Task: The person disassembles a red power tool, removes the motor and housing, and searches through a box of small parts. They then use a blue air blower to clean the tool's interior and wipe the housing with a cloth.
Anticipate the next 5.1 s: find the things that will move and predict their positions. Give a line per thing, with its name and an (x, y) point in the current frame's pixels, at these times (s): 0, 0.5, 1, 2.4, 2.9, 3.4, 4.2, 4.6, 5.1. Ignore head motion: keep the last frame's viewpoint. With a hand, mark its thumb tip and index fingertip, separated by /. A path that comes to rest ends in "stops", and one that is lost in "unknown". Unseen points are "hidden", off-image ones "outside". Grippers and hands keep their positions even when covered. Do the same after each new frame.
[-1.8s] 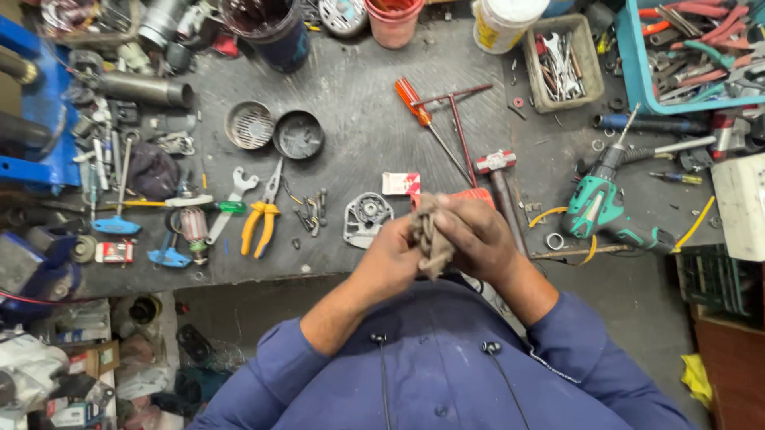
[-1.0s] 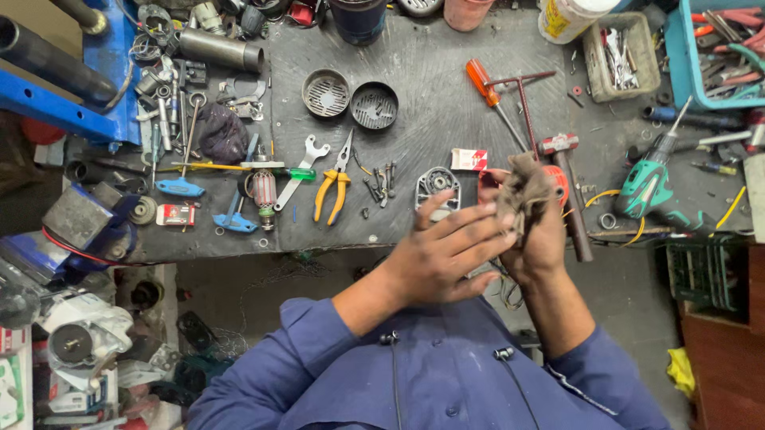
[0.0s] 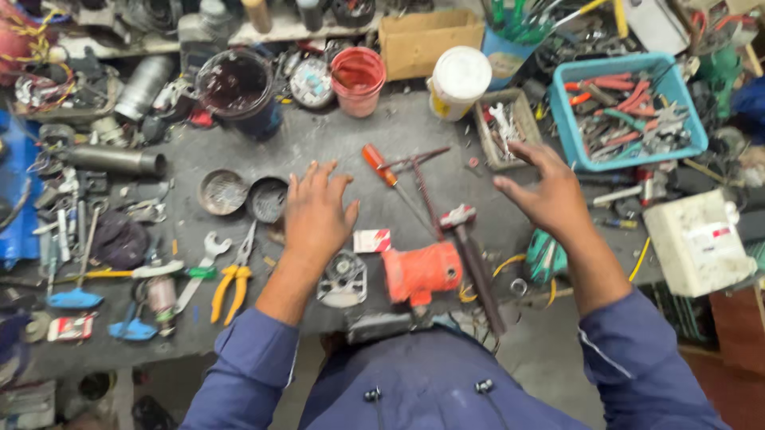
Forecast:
brown cloth rag: (330, 286) (315, 246) (304, 215) stops
cardboard box of small parts: hidden hidden outside hidden hidden hidden (235, 217) (177, 261) (196, 269)
blue T-handle wrench: hidden outside outside (532, 31) stops
dark red screwdriver handle: hidden hidden hidden hidden hidden hidden (213, 256) (158, 295) (170, 294)
beige plastic gear wheel: hidden hidden hidden hidden hidden hidden (227, 278) (181, 306) (191, 312)
left hand: (358, 205)/(349, 177) (418, 60)/(402, 19) (523, 26)/outside unknown
right hand: (498, 182)/(513, 139) (498, 59)/(519, 26) (511, 76)/(528, 66) (513, 84)/(544, 53) (515, 84)/(542, 53) (514, 84)/(543, 51) (519, 123)/(530, 98) (407, 246)/(402, 216) (297, 264)/(299, 252)

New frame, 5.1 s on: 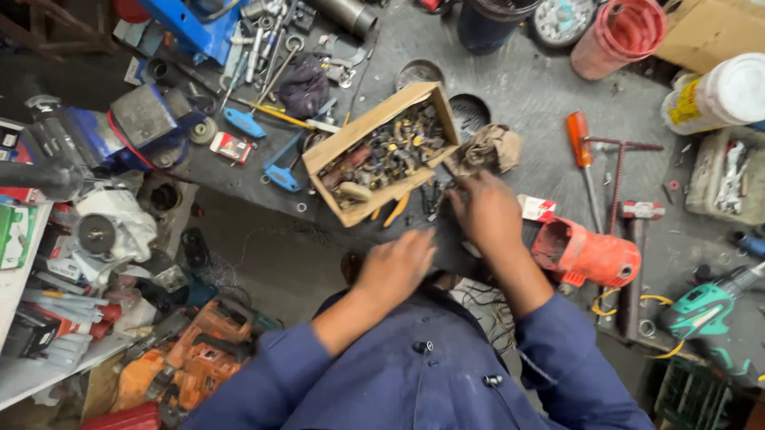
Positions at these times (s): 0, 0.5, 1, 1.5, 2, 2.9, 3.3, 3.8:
small red and white carton: (537, 209) (537, 209) (537, 209) (526, 207) (520, 208) (558, 265) (540, 310) (526, 404)
small worn carbon brush: hidden hidden (446, 230) (444, 244) (430, 248) hidden hidden hidden
left hand: (429, 251)/(428, 234) (427, 222)/(427, 218) (440, 238)/(440, 224) (445, 251)/(455, 238) (443, 249)/(436, 241) (553, 295)/(567, 283) (527, 312)/(535, 304) (510, 405)/(521, 395)
right hand: (452, 196)/(459, 185) (444, 196)/(449, 187) (469, 250)/(475, 237) (535, 225)/(527, 194) (532, 217)/(525, 191) (539, 289)/(559, 255) (522, 321)/(560, 300) (498, 400)/(546, 402)

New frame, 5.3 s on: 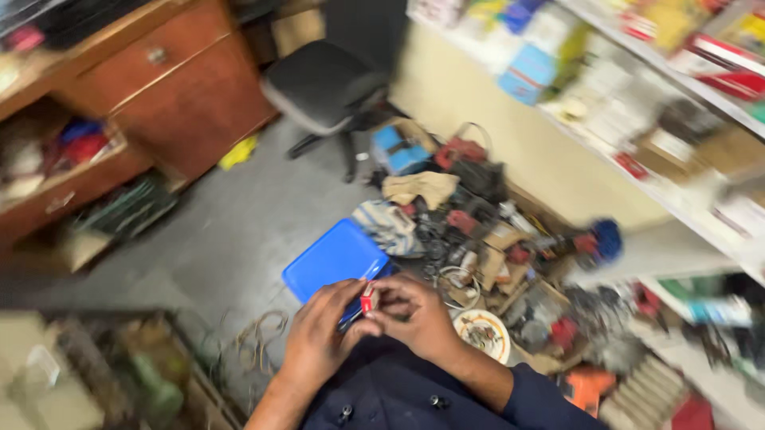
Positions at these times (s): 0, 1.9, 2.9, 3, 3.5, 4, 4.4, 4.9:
left hand: (380, 331)/(364, 282) (324, 361)/(319, 355) outside outside outside outside outside outside
right hand: (375, 315)/(376, 285) (580, 5)/outside outside outside outside outside outside outside

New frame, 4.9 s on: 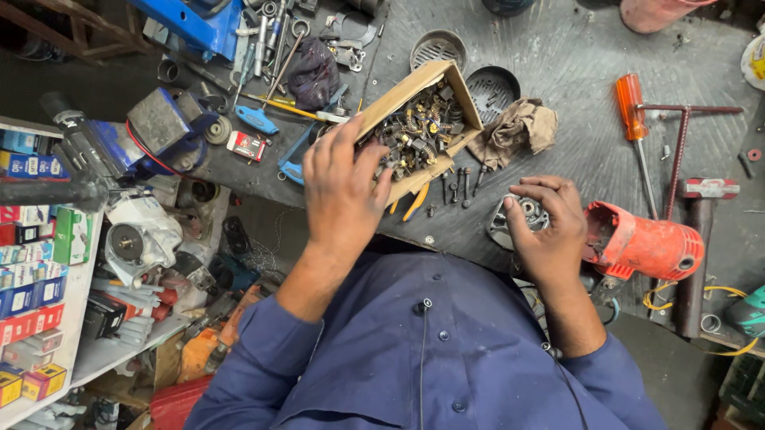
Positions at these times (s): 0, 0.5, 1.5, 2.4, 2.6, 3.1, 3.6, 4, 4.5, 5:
cardboard box of small parts: (406, 131) (398, 140) (397, 138) (397, 137) (394, 138) (394, 138) (391, 134) (396, 133) (399, 134) (402, 135)
spare carbon brush with brass cap: hidden hidden hidden hidden (378, 218) (402, 225) hidden hidden hidden hidden
beige plastic gear wheel: (370, 187) (370, 187) (396, 145) (394, 166) stops
left hand: (386, 173)/(380, 151) (332, 197)/(307, 166) (344, 200)/(316, 163) (335, 199)/(316, 164) (347, 219)/(323, 190) (392, 236)/(383, 223) (343, 218)/(335, 198) (342, 219)/(318, 194) (345, 221)/(324, 197) (342, 217)/(329, 198)
right hand: (509, 202)/(518, 190) (495, 176)/(504, 158) (401, 154)/(407, 126) (358, 200)/(353, 188) (390, 215)/(389, 204) (419, 223)/(407, 229) (357, 197)/(346, 173) (357, 190)/(363, 173) (377, 178)/(378, 167) (375, 177)/(369, 166)

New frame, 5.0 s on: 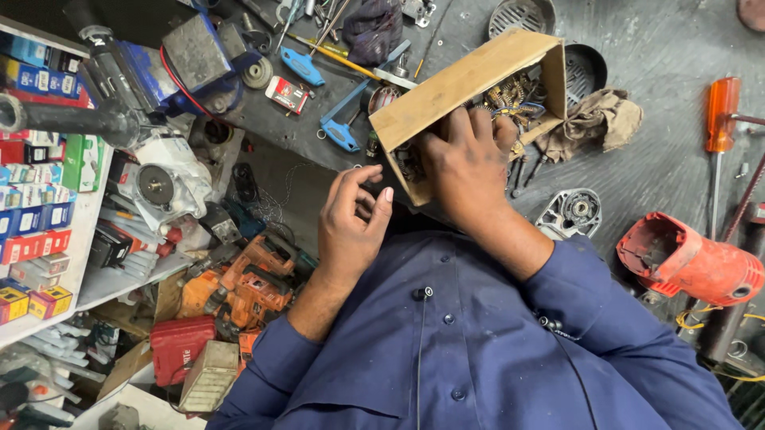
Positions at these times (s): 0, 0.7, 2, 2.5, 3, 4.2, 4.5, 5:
small worn carbon brush: hidden hidden (455, 238) (479, 244) (496, 237) (487, 221) hidden hidden
spare carbon brush with brass cap: hidden hidden (468, 234) (488, 243) (500, 244) (518, 212) hidden hidden
left hand: (390, 191)/(378, 168) (386, 191)/(377, 169) (455, 248)/(449, 225) (474, 251)/(474, 232) (490, 251)/(496, 216) (492, 226)/(498, 214) (365, 171)/(372, 180) (389, 174)/(378, 144)
right hand: (428, 152)/(423, 138) (435, 164)/(446, 137) (469, 247)/(477, 231) (489, 258)/(491, 239) (501, 256)/(501, 241) (522, 229)/(531, 219) (525, 199)/(533, 184) (432, 196)/(462, 181)

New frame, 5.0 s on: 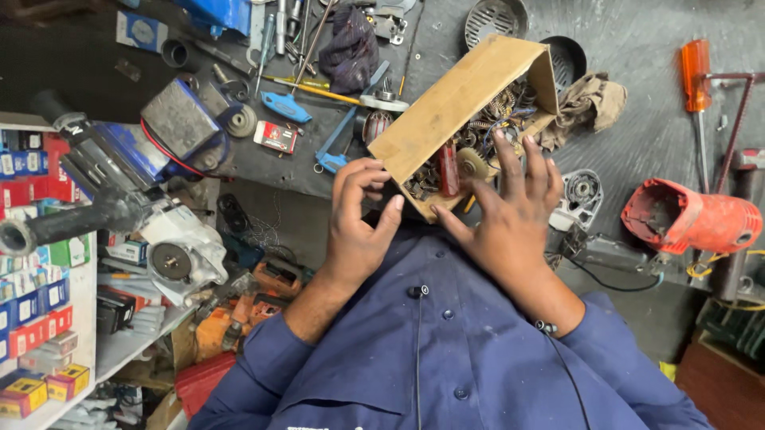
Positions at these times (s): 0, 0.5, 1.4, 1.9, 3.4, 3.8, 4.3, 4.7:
dark red screwdriver handle: (448, 167) (489, 165) (453, 149) stops
left hand: (400, 200)/(385, 175) (396, 201)/(384, 166) (410, 218)/(415, 187) (443, 187)/(451, 154) (421, 167)/(418, 160) (416, 171)/(422, 161) (417, 165)/(419, 160) (395, 152)/(379, 120)
right hand: (443, 210)/(469, 190) (510, 194)/(520, 182) (434, 203)/(469, 161) (449, 191)/(469, 160) (457, 209)/(454, 163) (456, 210)/(451, 166) (448, 214)/(440, 177) (439, 222)/(413, 179)

